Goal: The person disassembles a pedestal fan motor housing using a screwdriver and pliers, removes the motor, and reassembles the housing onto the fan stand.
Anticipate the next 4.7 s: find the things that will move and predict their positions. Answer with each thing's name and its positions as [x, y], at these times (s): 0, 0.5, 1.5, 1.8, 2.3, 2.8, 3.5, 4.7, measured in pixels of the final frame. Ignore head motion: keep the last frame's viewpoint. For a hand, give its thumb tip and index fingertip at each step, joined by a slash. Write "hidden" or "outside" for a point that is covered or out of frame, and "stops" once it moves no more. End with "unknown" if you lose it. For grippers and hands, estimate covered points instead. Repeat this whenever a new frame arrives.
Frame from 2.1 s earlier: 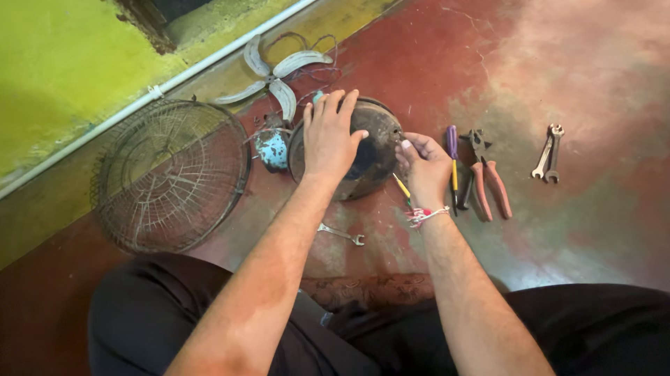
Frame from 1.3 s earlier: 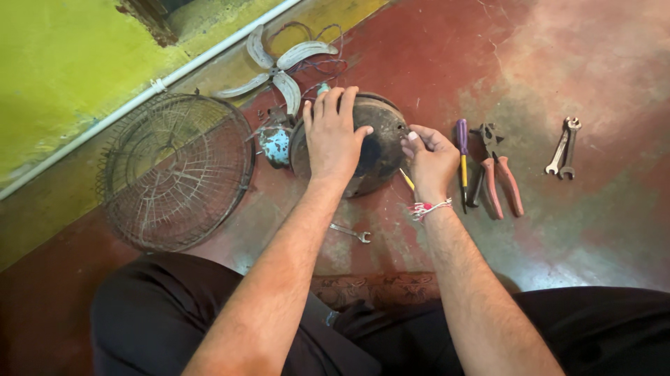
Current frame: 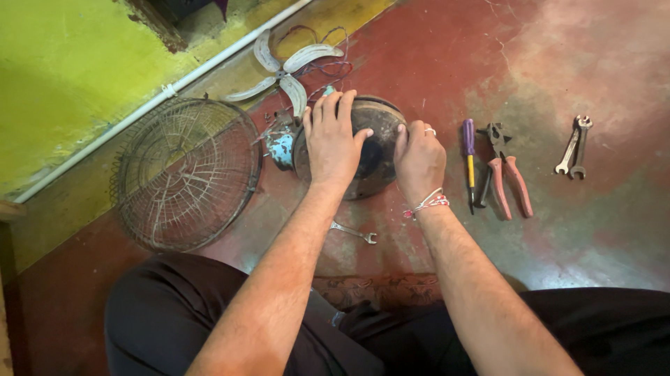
left hand: [371, 134]/[351, 92] [369, 135]/[349, 92] [370, 135]/[351, 92] [371, 136]/[351, 93] [368, 136]/[350, 93] [365, 135]/[345, 93] [359, 160]/[346, 94] [354, 151]/[316, 100]
right hand: [400, 127]/[408, 135] [398, 134]/[402, 131] [400, 131]/[405, 134] [400, 129]/[406, 138] [397, 133]/[404, 141] [392, 134]/[404, 143] [409, 133]/[409, 149] [396, 151]/[411, 148]

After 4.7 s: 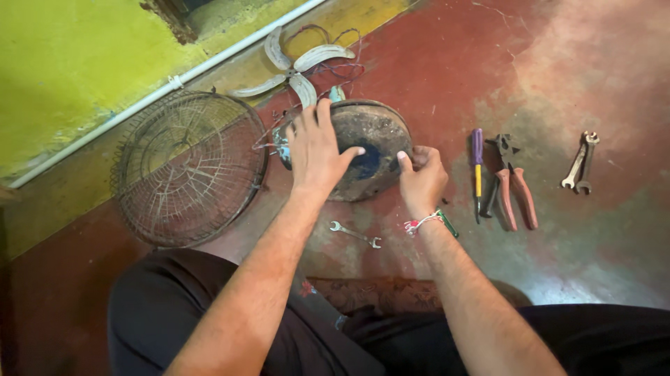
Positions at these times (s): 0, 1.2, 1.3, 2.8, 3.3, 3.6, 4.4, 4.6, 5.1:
round rusty fan base: [356, 149] [346, 152] [346, 153] [349, 145] [343, 147] [342, 151] [353, 149] [350, 148] [345, 149]
pink-handled pliers: [511, 179] [511, 179] [511, 179] [511, 179] [498, 169] [510, 169] [416, 162] [405, 159] [408, 155]
left hand: [360, 152]/[325, 99] [373, 137]/[352, 94] [372, 136]/[350, 93] [305, 150]/[302, 125] [314, 150]/[301, 125] [340, 149]/[314, 91] [350, 137]/[332, 93] [350, 136]/[332, 93] [342, 125]/[348, 90]
right hand: [401, 154]/[415, 152] [384, 129]/[394, 130] [383, 128]/[393, 133] [438, 190]/[449, 191] [483, 179]/[506, 166] [498, 182]/[525, 167] [441, 177]/[440, 156] [426, 169]/[436, 148] [421, 164]/[444, 141]

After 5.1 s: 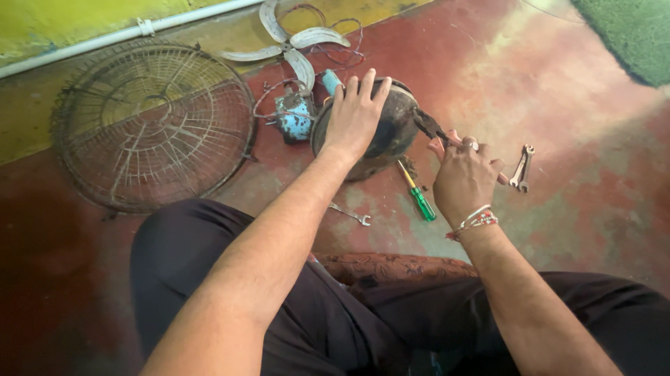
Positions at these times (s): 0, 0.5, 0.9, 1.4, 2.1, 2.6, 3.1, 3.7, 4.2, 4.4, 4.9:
pink-handled pliers: [444, 139] [444, 137] [436, 145] [446, 138] [436, 149] [447, 140] [434, 143] [442, 141] [431, 151] [430, 152] [440, 139]
right hand: [439, 151]/[455, 136] [433, 145]/[456, 135] [433, 139]/[431, 164] [445, 148]/[454, 133] [436, 144]/[424, 159] [447, 157]/[453, 136] [432, 151]/[438, 152] [443, 158]/[447, 149] [430, 150]/[418, 159] [433, 149]/[413, 152] [445, 161]/[450, 149]

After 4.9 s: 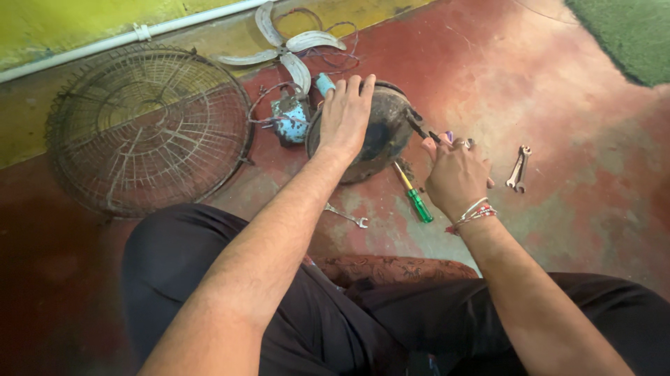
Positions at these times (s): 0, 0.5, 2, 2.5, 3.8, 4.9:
pink-handled pliers: [432, 140] [426, 152] [435, 140] [427, 144] [426, 152] [425, 151]
right hand: [438, 162]/[442, 150] [429, 146]/[412, 163] [433, 149]/[441, 145] [423, 154]/[431, 159] [430, 146]/[420, 147] [431, 141]/[418, 151]

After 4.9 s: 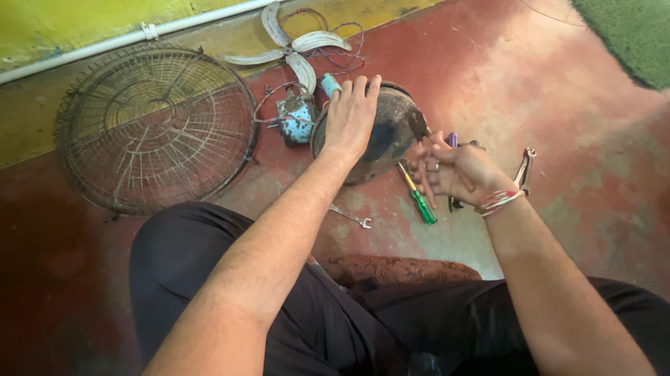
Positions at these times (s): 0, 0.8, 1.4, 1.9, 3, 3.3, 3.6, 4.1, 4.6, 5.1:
pink-handled pliers: [428, 153] [437, 138] [435, 143] [436, 140] [438, 141] [435, 141] [437, 144] [436, 147] [457, 174] [463, 183]
left hand: [364, 106]/[375, 76] [364, 106]/[375, 76] [364, 107]/[375, 77] [364, 106]/[375, 77] [364, 106]/[375, 75] [365, 106]/[376, 75] [364, 106]/[375, 75] [363, 107]/[374, 75] [374, 124]/[374, 74] [332, 142]/[330, 112]
right hand: [435, 142]/[422, 152] [437, 149]/[446, 145] [429, 160]/[432, 161] [434, 149]/[444, 147] [434, 159]/[439, 150] [432, 148]/[440, 151] [433, 139]/[436, 167] [434, 139]/[426, 148] [436, 191]/[439, 183] [423, 185]/[438, 186]

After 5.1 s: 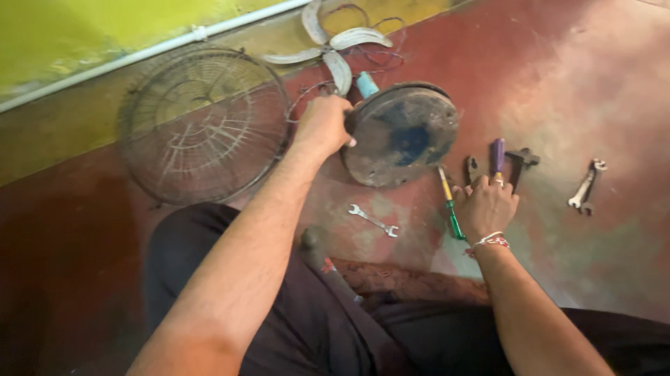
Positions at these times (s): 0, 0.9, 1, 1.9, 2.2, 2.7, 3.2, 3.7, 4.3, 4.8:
round rusty fan base: [401, 136] [417, 124] [415, 124] [421, 127] [422, 128] [421, 130] [419, 130] [420, 125] [416, 123] [410, 129]
green-handled screwdriver: [451, 206] [409, 166] [408, 164] [421, 166] [421, 169] [425, 164] [424, 161] [439, 167] [452, 204] [450, 207]
left hand: [352, 144]/[352, 114] [386, 128]/[378, 93] [383, 128]/[376, 94] [386, 133]/[379, 97] [385, 133]/[378, 99] [385, 139]/[377, 101] [384, 139]/[377, 100] [382, 136]/[374, 98] [389, 115]/[373, 107] [364, 90]/[357, 105]
right hand: [458, 190]/[476, 192] [417, 174]/[423, 159] [418, 173]/[424, 159] [423, 169]/[425, 157] [426, 168]/[421, 162] [423, 171]/[428, 158] [427, 156]/[423, 158] [443, 171]/[440, 168] [454, 202]/[464, 183] [447, 72]/[466, 59]

